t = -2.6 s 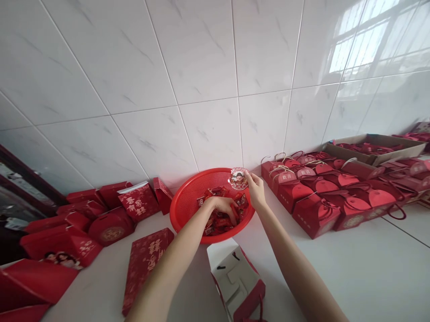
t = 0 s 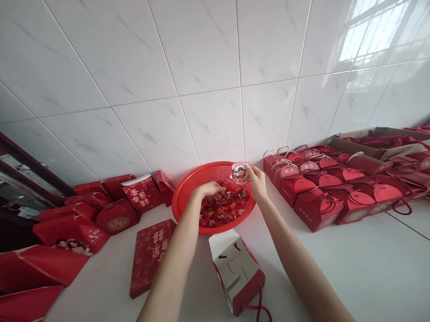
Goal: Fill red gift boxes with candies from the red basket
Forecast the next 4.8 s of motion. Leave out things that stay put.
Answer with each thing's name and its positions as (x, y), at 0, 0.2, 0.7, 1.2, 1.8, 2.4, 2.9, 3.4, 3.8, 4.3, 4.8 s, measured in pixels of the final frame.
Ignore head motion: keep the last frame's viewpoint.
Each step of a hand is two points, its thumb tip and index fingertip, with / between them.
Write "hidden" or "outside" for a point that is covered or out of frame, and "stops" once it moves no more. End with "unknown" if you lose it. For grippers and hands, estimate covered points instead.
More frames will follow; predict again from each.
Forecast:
dark red candy with white label: hidden hidden hidden (227, 168) (236, 174) stops
right hand: (246, 163)/(248, 174) (245, 164)/(247, 175) (245, 163)/(247, 174) (251, 163)/(250, 171) (234, 173)/(239, 171) (238, 170)/(245, 169) stops

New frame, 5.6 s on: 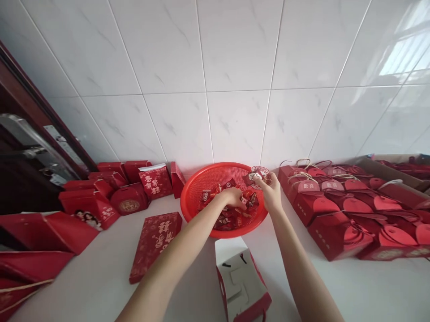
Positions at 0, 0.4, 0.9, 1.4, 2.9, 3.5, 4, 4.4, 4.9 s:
red candy with gold emblem: hidden hidden hidden hidden hidden hidden (229, 188) (222, 178) (220, 183)
left hand: (245, 210)/(238, 206) (237, 204)/(241, 200) (236, 221)/(245, 218) (237, 217)/(243, 213) (229, 218)/(234, 210) (218, 218)/(220, 209) (235, 192)/(234, 184) (228, 178)/(221, 174) (230, 185)/(225, 180)

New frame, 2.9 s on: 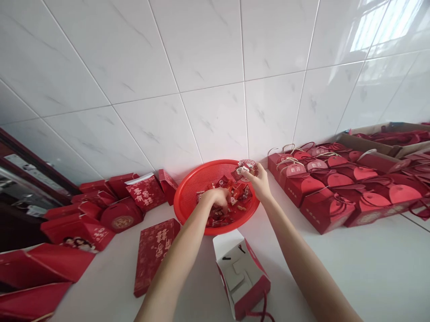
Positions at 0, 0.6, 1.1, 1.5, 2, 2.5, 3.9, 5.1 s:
round candy packet with cartoon couple: (247, 166) (248, 167) (247, 167) (247, 167) (245, 169) (245, 169) (243, 170) (238, 177)
dark red candy with white label: (242, 171) (242, 171) (242, 172) (241, 172) (240, 173) (239, 174) (237, 174) (229, 183)
red candy with gold emblem: hidden hidden (219, 186) (207, 179) (204, 184) (206, 184) (206, 190) (210, 188)
left hand: (225, 215)/(229, 206) (215, 217)/(215, 208) (225, 190)/(223, 182) (213, 177)/(207, 175) (213, 185)/(210, 181) (211, 190)/(203, 174) (208, 192)/(204, 189) (199, 199)/(205, 194)
right hand: (242, 170)/(247, 168) (241, 170)/(246, 168) (241, 170)/(246, 168) (241, 169)/(245, 169) (240, 170)/(245, 170) (239, 170)/(244, 169) (237, 170)/(242, 168) (226, 185)/(231, 172)

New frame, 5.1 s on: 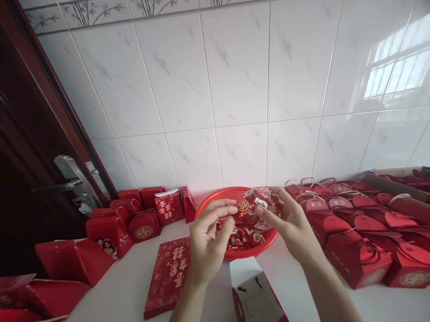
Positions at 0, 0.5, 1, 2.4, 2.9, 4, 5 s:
red gift box with cord handles: (256, 294) (256, 294) (256, 294) (256, 294) (256, 294) (262, 315) (259, 311)
round candy packet with cartoon couple: (266, 201) (265, 201) (266, 201) (264, 206) (267, 241) (248, 278) (257, 321)
dark red candy with white label: (260, 205) (260, 205) (260, 205) (258, 214) (258, 255) (257, 319) hidden
red candy with gold emblem: (243, 207) (243, 208) (242, 208) (242, 217) (254, 293) hidden hidden
left hand: (232, 215)/(239, 212) (238, 217)/(238, 212) (238, 217)/(240, 213) (241, 222)/(242, 207) (246, 277)/(254, 277) (242, 288)/(239, 284) (237, 309)/(249, 256)
right hand: (257, 206)/(258, 196) (257, 206)/(258, 195) (258, 207)/(259, 195) (254, 215)/(255, 201) (261, 257)/(252, 239) (256, 274)/(240, 273) (265, 274)/(251, 259)

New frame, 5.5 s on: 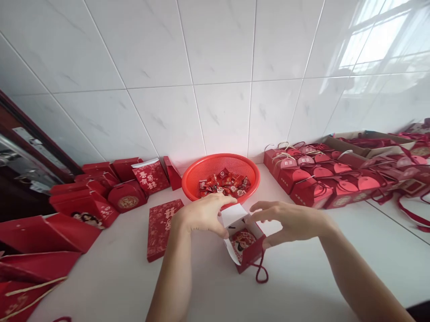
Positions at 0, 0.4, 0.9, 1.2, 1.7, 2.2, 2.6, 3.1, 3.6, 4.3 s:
red gift box with cord handles: (245, 239) (246, 243) (253, 248) (255, 247) (255, 241) (252, 243) (255, 242) (257, 241) (266, 247) (271, 251)
left hand: (228, 240)/(239, 205) (230, 245)/(245, 208) (235, 247)/(256, 211) (244, 258)/(259, 222) (243, 237)/(252, 206) (251, 241)/(255, 209) (253, 241)/(251, 222) (254, 241)/(254, 218) (257, 211)/(259, 207) (253, 217)/(252, 205)
right hand: (261, 247)/(245, 228) (261, 237)/(256, 224) (268, 240)/(269, 221) (267, 237)/(268, 218) (269, 242)/(270, 222) (261, 244)/(255, 225) (275, 238)/(277, 232) (291, 229)/(289, 221) (280, 222)/(277, 214) (271, 226)/(268, 220)

